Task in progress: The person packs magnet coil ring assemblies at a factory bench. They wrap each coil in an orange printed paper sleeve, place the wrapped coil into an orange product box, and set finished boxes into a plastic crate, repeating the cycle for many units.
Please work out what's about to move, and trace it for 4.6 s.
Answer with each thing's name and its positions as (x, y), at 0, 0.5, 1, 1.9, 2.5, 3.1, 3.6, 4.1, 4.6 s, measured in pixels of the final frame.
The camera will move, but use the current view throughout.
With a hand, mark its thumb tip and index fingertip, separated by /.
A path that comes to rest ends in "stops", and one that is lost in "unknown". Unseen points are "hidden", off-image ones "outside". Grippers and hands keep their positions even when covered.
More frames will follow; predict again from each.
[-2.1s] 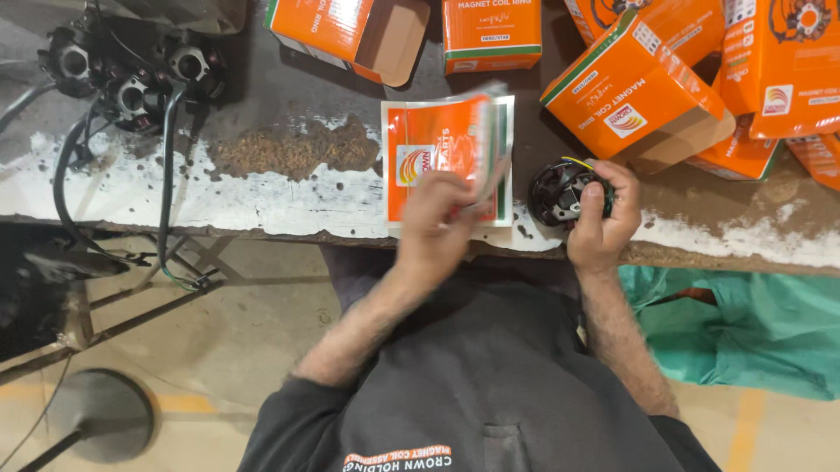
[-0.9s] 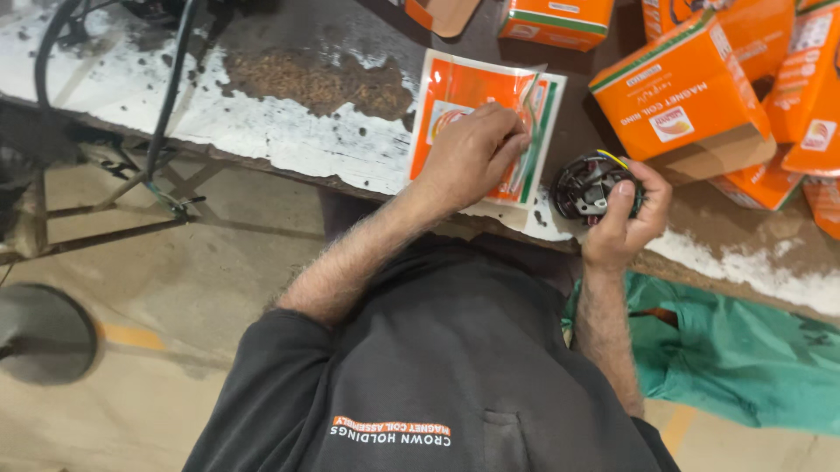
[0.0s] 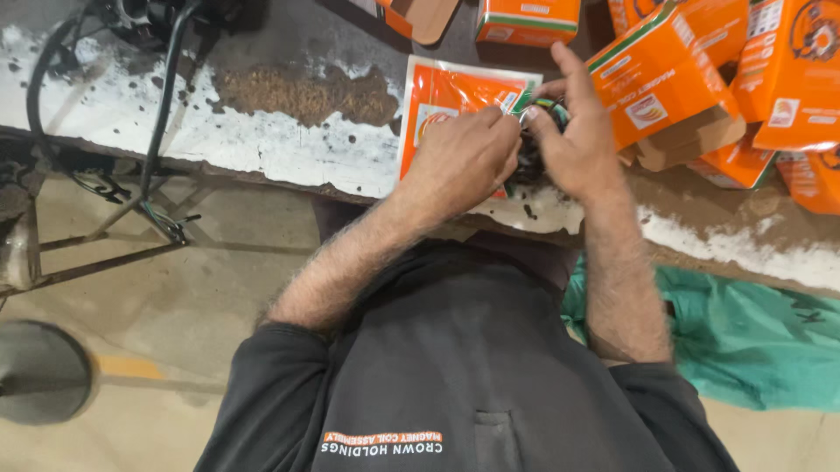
black magnet coil ring with cable: (538, 142) (511, 138) (516, 112) (558, 205) hidden hidden hidden hidden hidden
orange printed plastic pouch: (472, 125) (468, 128) (466, 119) (524, 202) (453, 28) hidden hidden hidden hidden
black magnet coil ring with cable: outside outside outside outside outside outside outside (295, 62) (355, 129)
left hand: (513, 140)/(502, 132) (517, 81)/(507, 82) (485, 121)/(481, 117) (492, 170)/(492, 163) outside unknown
right hand: (532, 119)/(558, 49) (506, 114)/(569, 16) (485, 141)/(525, 68) (537, 225)/(569, 180) (602, 156)/(628, 114) (579, 171)/(590, 147) (566, 166)/(587, 129) (445, 153)/(427, 110) (290, 43)/(270, 18)

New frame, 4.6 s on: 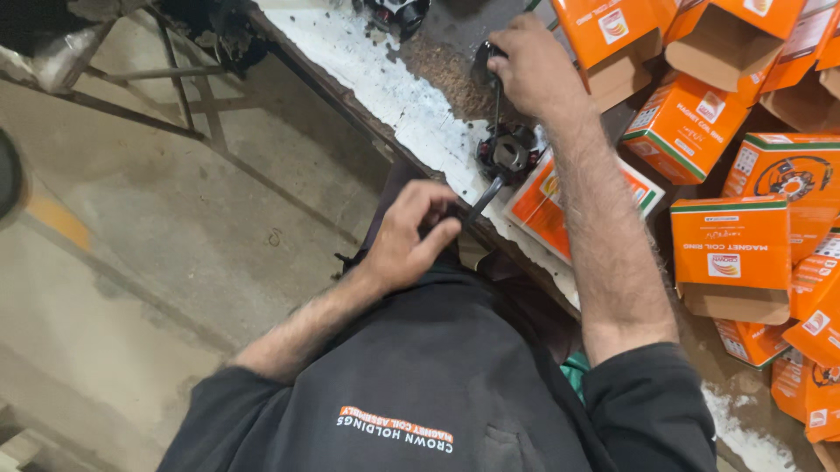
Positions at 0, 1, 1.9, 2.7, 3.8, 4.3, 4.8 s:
black magnet coil ring with cable: (508, 153) (508, 178) (516, 136) (518, 216) (569, 269) (630, 194) (633, 232)
left hand: (455, 226)/(451, 197) (471, 171)/(502, 155) (492, 148)/(492, 110) (499, 179)/(519, 173) (569, 275)/(630, 186) (652, 191)/(614, 79) (660, 203)/(683, 149)
right hand: (485, 53)/(485, 25) (547, 186)/(577, 183) (495, 244)/(492, 184) (543, 224)/(557, 195) (605, 248)/(644, 174) (659, 256)/(715, 195) (639, 242)/(736, 197)

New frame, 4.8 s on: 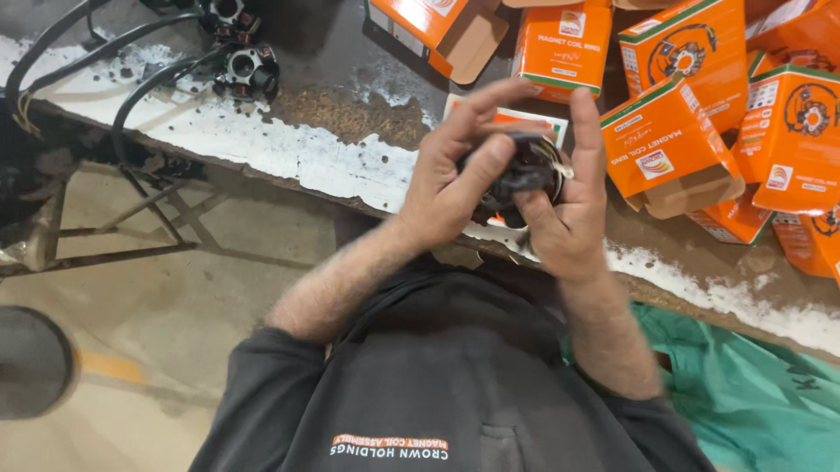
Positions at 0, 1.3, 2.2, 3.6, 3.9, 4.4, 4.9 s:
black magnet coil ring with cable: (516, 177) (562, 208) (572, 202) (543, 196) (540, 198) (540, 183) (539, 187)
orange printed plastic pouch: (505, 128) (478, 143) (460, 144) (479, 161) stops
left hand: (505, 145)/(512, 86) (458, 196)/(459, 186) (455, 165)/(467, 179) (509, 193)/(491, 187) (506, 181)/(490, 184) (512, 186)/(495, 184) (516, 187)/(501, 185)
right hand: (520, 184)/(585, 105) (588, 205)/(596, 186) (596, 200)/(604, 181) (549, 184)/(568, 128) (543, 183)/(563, 121) (546, 161)/(582, 108) (550, 164)/(594, 113)

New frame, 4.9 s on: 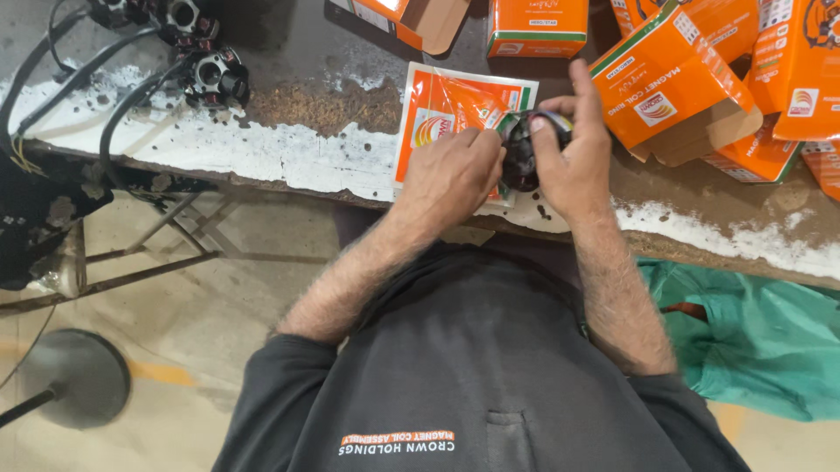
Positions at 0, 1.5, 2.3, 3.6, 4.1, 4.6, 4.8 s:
black magnet coil ring with cable: (532, 149) (500, 146) (613, 148) (507, 195) hidden hidden hidden
orange printed plastic pouch: (462, 128) (456, 133) (559, 125) (506, 208) hidden hidden hidden
left hand: (504, 154)/(487, 153) (512, 93)/(507, 90) (496, 237)/(499, 202) (443, 166)/(454, 166) unknown
right hand: (540, 122)/(581, 58) (494, 105)/(545, 5) (570, 163)/(605, 112) (553, 218)/(565, 205) (595, 159)/(604, 153) (594, 179)/(601, 165) (589, 181)/(599, 162)

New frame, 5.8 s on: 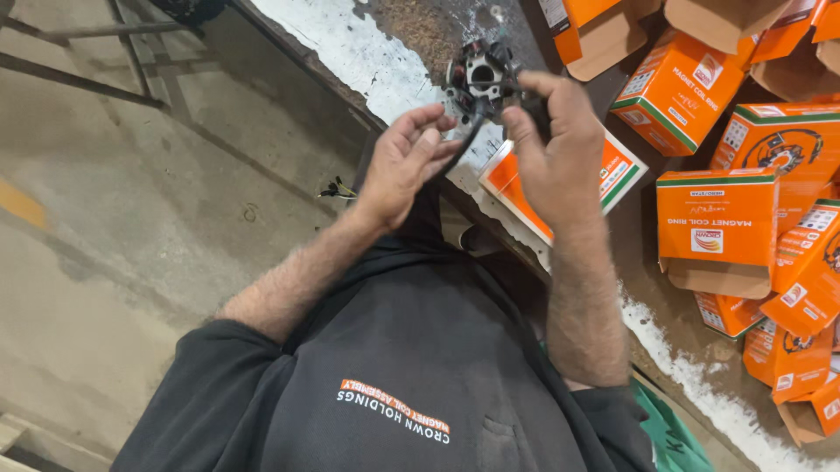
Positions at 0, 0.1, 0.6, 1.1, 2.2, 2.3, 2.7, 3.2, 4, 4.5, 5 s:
black magnet coil ring with cable: (482, 81) (483, 87) (486, 156) (495, 160) (501, 137) (503, 117) (523, 192) (507, 170) (554, 236) (580, 187) (572, 229)
left hand: (434, 133)/(440, 111) (439, 139)/(441, 111) (457, 158)/(472, 121) (461, 161)/(487, 128) (470, 150)/(483, 101) (471, 135)/(482, 84) (515, 181)/(516, 152) (469, 136)/(499, 132) (543, 243)/(602, 169) (609, 187)/(592, 71) (593, 224)/(622, 158)
right hand: (508, 116)/(519, 92) (518, 107)/(521, 76) (539, 200)/(598, 167) (523, 190)/(552, 196) (510, 194)/(540, 163) (472, 207)/(482, 167) (573, 240)/(586, 238) (519, 221)/(554, 175) (596, 244)/(650, 181) (637, 246)/(688, 172) (580, 261)/(660, 205)

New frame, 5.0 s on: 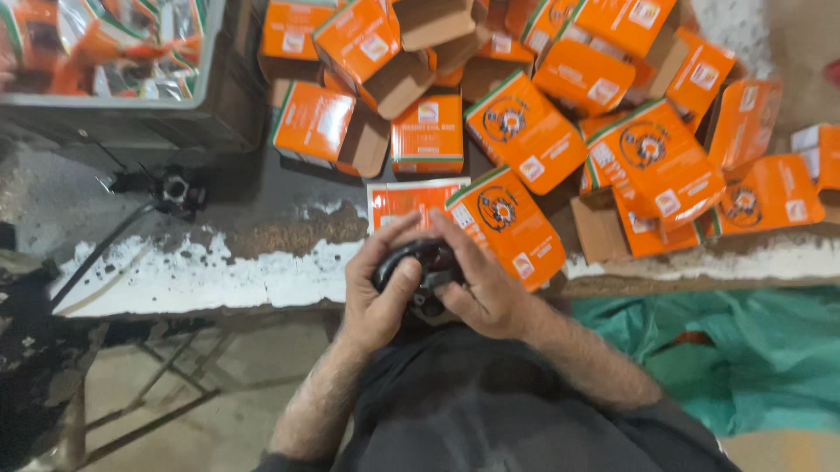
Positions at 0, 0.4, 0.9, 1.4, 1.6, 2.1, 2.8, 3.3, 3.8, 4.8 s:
black magnet coil ring with cable: (420, 273) (470, 286) (617, 261) (565, 244) (529, 234) (524, 227) (523, 233) (531, 233) (487, 236) (473, 218)
orange printed plastic pouch: (413, 212) (413, 212) (413, 212) (413, 212) (413, 212) (423, 227) (376, 226) (422, 230) stops
orange magnet coil product box: (505, 226) (505, 226) (507, 197) (522, 130) stops
left hand: (413, 264)/(402, 211) (466, 330)/(441, 247) (515, 238)/(547, 205) (494, 278)/(495, 211) (469, 295)/(468, 249) (466, 272)/(462, 244) (361, 241)/(371, 250) (456, 240)/(445, 244) (459, 239)/(447, 245) (451, 232)/(449, 225)
right hand: (443, 287)/(446, 214) (488, 278)/(479, 251) (622, 243)/(617, 222) (580, 221)/(578, 203) (543, 215)/(542, 203) (539, 213)/(541, 198) (541, 218)/(542, 204) (545, 218)/(549, 201) (485, 221)/(486, 190) (462, 216)/(476, 155)

